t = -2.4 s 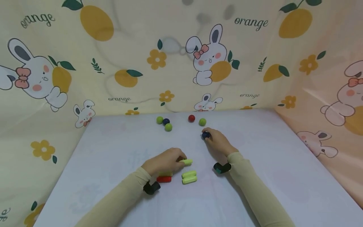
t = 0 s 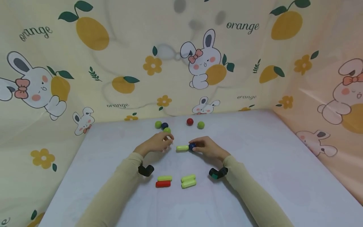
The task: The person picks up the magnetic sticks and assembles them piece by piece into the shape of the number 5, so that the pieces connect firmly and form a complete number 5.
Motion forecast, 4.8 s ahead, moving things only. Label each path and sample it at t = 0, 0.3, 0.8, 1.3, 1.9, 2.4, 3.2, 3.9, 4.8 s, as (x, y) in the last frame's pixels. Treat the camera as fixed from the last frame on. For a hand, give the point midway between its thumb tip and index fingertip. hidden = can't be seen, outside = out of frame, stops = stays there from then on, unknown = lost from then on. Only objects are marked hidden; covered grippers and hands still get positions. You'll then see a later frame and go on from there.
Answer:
green magnetic ball: (167, 131) (167, 131) (167, 131) (164, 137) (165, 145) (168, 148) (171, 149) stops
left hand: (176, 141) (170, 132) (171, 130) (169, 137) (170, 145) (173, 147) (176, 148) (174, 144) (167, 151)

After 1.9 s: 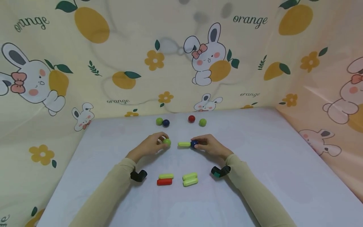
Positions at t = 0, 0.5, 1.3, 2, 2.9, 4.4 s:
light green magnetic stick: (166, 176) (166, 176) (166, 176) (166, 176) (166, 176) (169, 161)
left hand: (172, 142) (175, 145) (177, 145) (176, 142) (168, 149) (173, 163)

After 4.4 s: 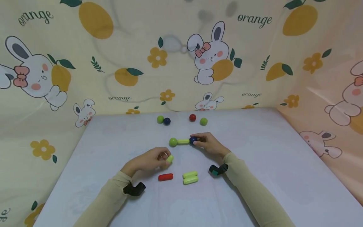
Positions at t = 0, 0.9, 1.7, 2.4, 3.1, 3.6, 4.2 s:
light green magnetic stick: (170, 159) (173, 152) stops
left hand: (174, 161) (178, 151) (178, 151) (177, 149) (176, 148) stops

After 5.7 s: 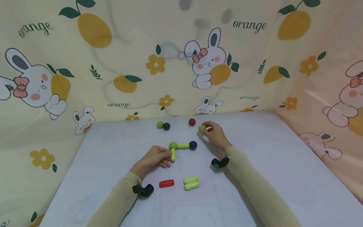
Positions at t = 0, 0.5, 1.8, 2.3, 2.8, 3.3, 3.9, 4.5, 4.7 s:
green magnetic ball: (202, 128) (187, 145) (174, 165) (174, 164) (174, 163) (173, 164) (174, 163) (173, 161) (173, 159)
light green magnetic stick: (191, 180) (191, 180) (191, 180) (191, 180) (191, 180) (191, 180) (191, 180) (189, 178) (189, 169)
right hand: (205, 128) (190, 145) (176, 165) (175, 164) (177, 161) (184, 161) (194, 176) (194, 177) (195, 168)

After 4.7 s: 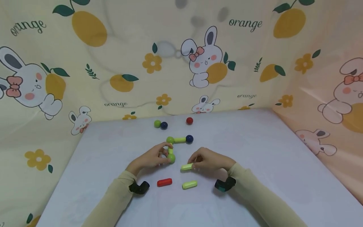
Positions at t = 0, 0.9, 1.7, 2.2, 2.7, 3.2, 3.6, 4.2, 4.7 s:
light green magnetic stick: (187, 167) (183, 158) stops
right hand: (193, 166) (189, 157) (187, 155) (187, 155) (190, 149) (194, 135) (197, 129) (196, 120) (192, 121)

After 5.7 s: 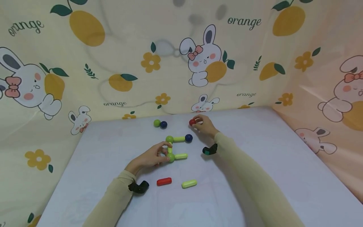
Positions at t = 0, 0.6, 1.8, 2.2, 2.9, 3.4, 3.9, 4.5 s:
red magnetic ball: (192, 123) (195, 127) (194, 145) (194, 149) (193, 154) stops
right hand: (196, 122) (199, 126) (197, 145) (198, 150) (197, 154) stops

